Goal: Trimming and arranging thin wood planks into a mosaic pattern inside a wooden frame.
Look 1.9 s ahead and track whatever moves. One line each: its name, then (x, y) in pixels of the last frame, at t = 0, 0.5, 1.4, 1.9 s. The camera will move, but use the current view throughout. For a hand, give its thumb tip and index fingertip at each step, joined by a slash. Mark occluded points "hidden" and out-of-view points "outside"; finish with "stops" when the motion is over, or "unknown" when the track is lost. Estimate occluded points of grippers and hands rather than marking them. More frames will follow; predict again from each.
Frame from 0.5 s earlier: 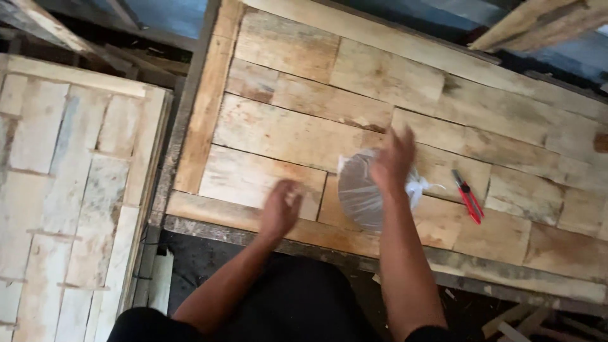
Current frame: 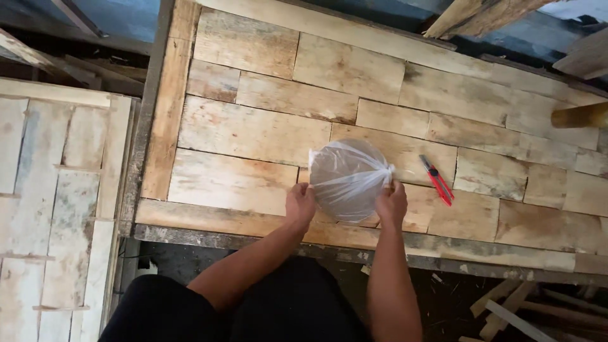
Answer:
knotted translucent plastic bag with a brown roll inside: (349, 181) (350, 179) (223, 154) (227, 156)
left hand: (311, 186)/(310, 186) (308, 185)/(312, 191) (184, 165)/(182, 164) (280, 154)/(285, 135)
right hand: (386, 184)/(390, 180) (389, 183)/(390, 180) (264, 159)/(270, 156) (414, 177)/(423, 162)

